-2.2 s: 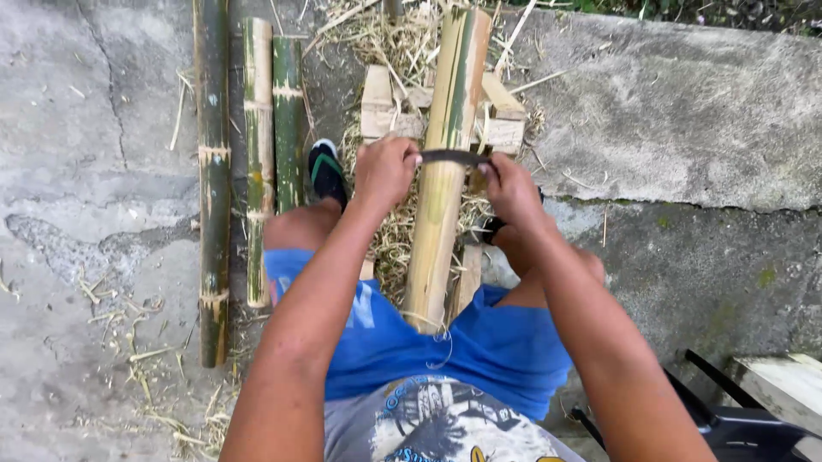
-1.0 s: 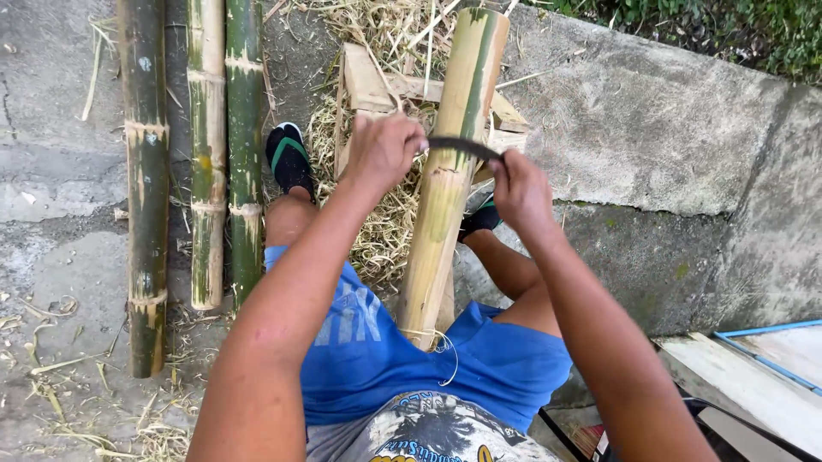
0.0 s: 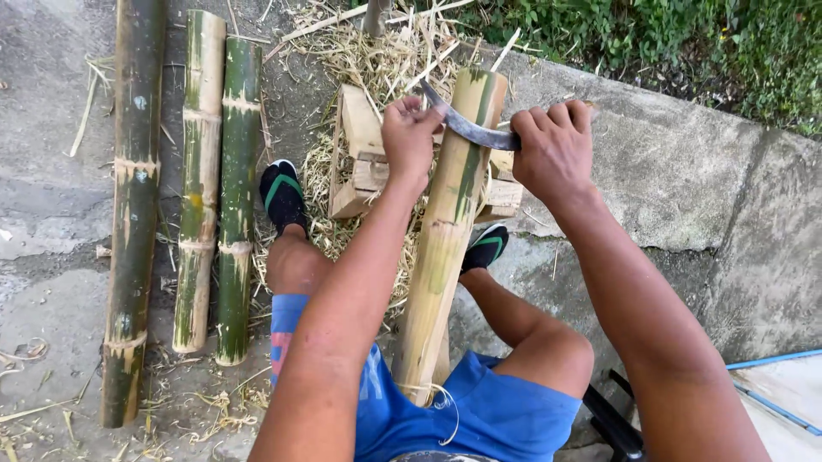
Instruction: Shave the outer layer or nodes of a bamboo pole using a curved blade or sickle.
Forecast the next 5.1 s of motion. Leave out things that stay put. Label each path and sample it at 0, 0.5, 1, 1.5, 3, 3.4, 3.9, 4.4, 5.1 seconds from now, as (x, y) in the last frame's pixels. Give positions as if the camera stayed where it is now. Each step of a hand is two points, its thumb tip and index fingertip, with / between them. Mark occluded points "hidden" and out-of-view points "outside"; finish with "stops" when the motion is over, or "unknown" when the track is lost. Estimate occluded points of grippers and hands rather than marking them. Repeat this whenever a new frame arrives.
curved sickle: (478, 133) (475, 66) (482, 80) (484, 63) (476, 63) (464, 80) (465, 100) (486, 65) (502, 89)
left hand: (440, 104)/(428, 95) (435, 42)/(440, 50) (441, 50)/(446, 60) (446, 26)/(449, 45) (436, 45)/(440, 53) (427, 64)/(427, 74) (432, 75)/(433, 85) (443, 37)/(427, 48) (465, 73)/(456, 82)
right hand: (521, 134)/(522, 129) (522, 56)/(525, 61) (529, 76)/(528, 56) (527, 67)/(529, 47) (522, 50)/(519, 32) (505, 59)/(505, 47) (506, 88)/(504, 79) (513, 83)/(532, 74) (521, 104)/(518, 123)

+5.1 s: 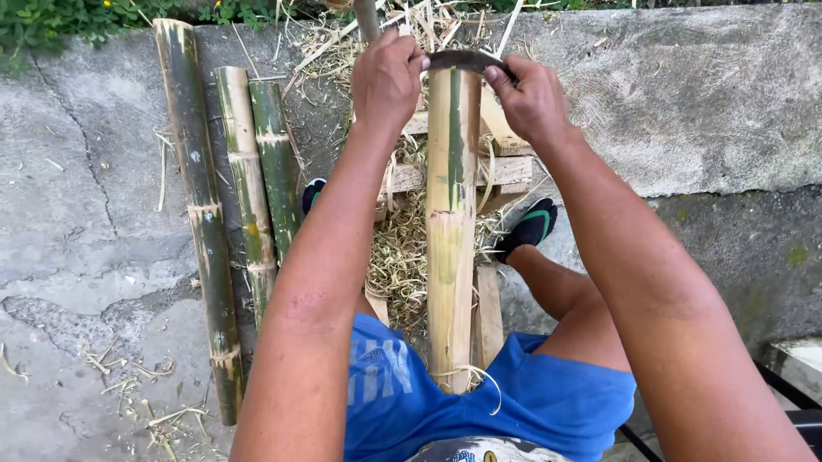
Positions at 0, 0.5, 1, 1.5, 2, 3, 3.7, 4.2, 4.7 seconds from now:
curved sickle: (467, 59) (471, 181) (469, 323) (469, 232) (451, 146) (460, 288) (467, 329) (472, 182) (467, 52)
curled green bamboo shaving: hidden hidden (469, 344) (469, 344) (515, 348) hidden (86, 157) stops
left hand: (425, 54)/(418, 67) (431, 179)/(419, 193) (436, 329)/(426, 337) (428, 243)/(422, 249) (445, 351)/(452, 319) (428, 292)/(426, 284) (432, 365)/(422, 344) (438, 183)/(433, 190) (429, 47)/(424, 48)
right hand: (490, 70)/(496, 89) (496, 193)/(499, 207) (488, 327)/(498, 330) (495, 235)/(500, 241) (490, 165)/(499, 177) (485, 296)/(500, 302) (492, 334)/(500, 339) (496, 188)/(508, 193) (495, 61)/(507, 79)

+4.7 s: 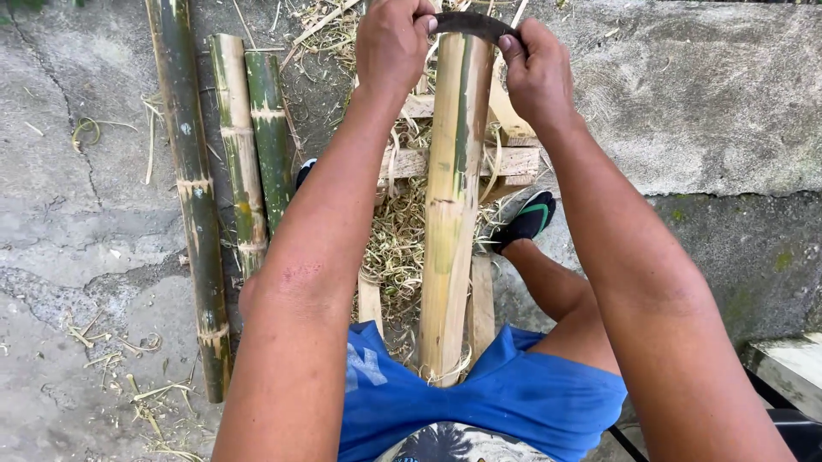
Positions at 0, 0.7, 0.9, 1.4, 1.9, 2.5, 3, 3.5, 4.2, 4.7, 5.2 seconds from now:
curved sickle: (475, 23) (466, 160) (451, 252) (472, 115) (483, 39) (460, 233) (466, 131) (467, 29) (445, 269) (447, 145) (432, 174)
left hand: (434, 16)/(429, 18) (423, 155)/(414, 167) (413, 252)/(409, 258) (432, 113)/(426, 121) (439, 29)/(430, 38) (420, 231)/(419, 240) (425, 132)/(420, 144) (427, 26)/(422, 35) (401, 272)/(402, 278) (412, 145)/(407, 155) (398, 172)/(390, 185)
right hand: (505, 35)/(516, 55) (492, 169)/(505, 181) (480, 260)/(491, 270) (502, 125)/(511, 134) (516, 47)/(521, 67) (487, 239)/(500, 248) (498, 137)/(511, 146) (500, 40)/(516, 62) (471, 277)/(485, 281) (478, 156)/(490, 163) (459, 182)/(478, 195)

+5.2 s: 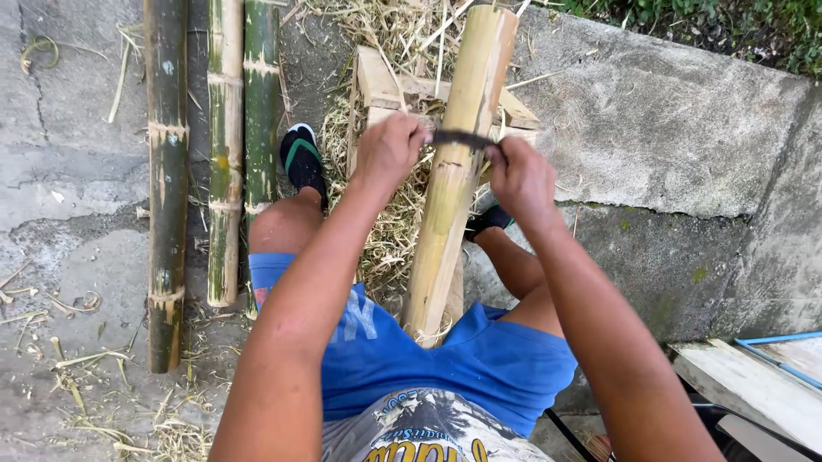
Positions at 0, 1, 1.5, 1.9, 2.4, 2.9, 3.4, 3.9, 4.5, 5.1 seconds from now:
curved sickle: (462, 137) (516, 8) (493, 105) (461, 254) (499, 38) (484, 97) (442, 285) (500, 56) (496, 98) (445, 288)
left hand: (428, 132)/(417, 145) outside (456, 92)/(446, 104) (417, 249)/(421, 257) (462, 29)/(452, 37) (444, 89)/(432, 103) (414, 295)/(412, 297) (461, 39)/(453, 52) (459, 89)/(445, 96) (410, 289)/(405, 290)
right hand: (489, 146)/(504, 161) (536, 31)/(542, 48) (519, 116)/(529, 133) (486, 247)/(498, 255) (528, 50)/(538, 62) (509, 108)/(521, 124) (470, 280)/(479, 289) (526, 69)/(532, 83) (515, 114)/(521, 133) (469, 302)/(472, 303)

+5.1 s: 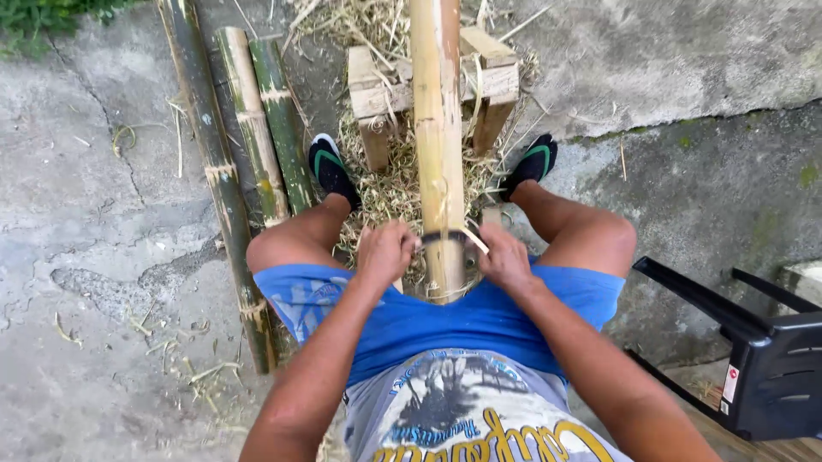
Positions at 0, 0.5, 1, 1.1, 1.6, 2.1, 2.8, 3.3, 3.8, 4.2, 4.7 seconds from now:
curved sickle: (447, 236) (465, 205) (505, 140) (516, 124) (427, 57) outside outside outside outside (424, 7) (425, 10)
long pale bamboo shaving: (474, 239) (474, 239) (369, 219) (257, 165) (197, 56) stops
left hand: (412, 243)/(408, 246) (409, 249)/(410, 231) (403, 264)/(413, 261) (333, 217)/(319, 200) (391, 34)/(400, 52) outside outside/(396, 1) outside outside outside outside/(392, 6)
right hand: (475, 244)/(479, 245) (494, 220)/(494, 228) (517, 181)/(517, 187) (519, 176)/(522, 175) (471, 52)/(456, 26) outside outside outside outside (468, 3)/outside (467, 7)/outside

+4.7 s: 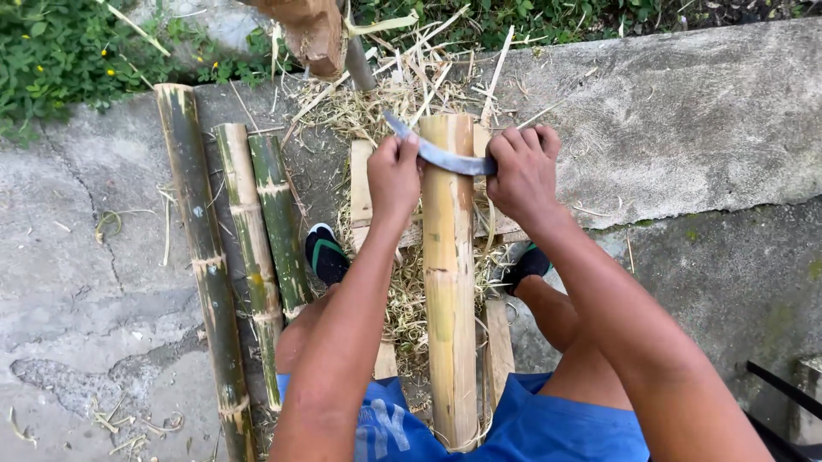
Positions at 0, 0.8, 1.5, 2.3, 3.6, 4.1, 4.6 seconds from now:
curved sickle: (453, 162) (452, 102) (445, 135) (457, 119) (479, 284) (481, 327) (537, 141)
pale shaved bamboo pole: (451, 277) (451, 277) (451, 277) (451, 277) (451, 277) (451, 277) (462, 264)
left hand: (412, 134)/(419, 154) (406, 81)/(416, 103) (401, 110)/(416, 121) (401, 77)/(393, 100) (445, 284)/(438, 289) (448, 334)/(446, 333) (515, 325)/(449, 277)
right hand: (498, 162)/(495, 156) (504, 98)/(497, 96) (493, 122)/(491, 124) (480, 144)/(491, 132) (500, 289)/(511, 294) (504, 330)/(511, 328) (563, 178)/(548, 193)

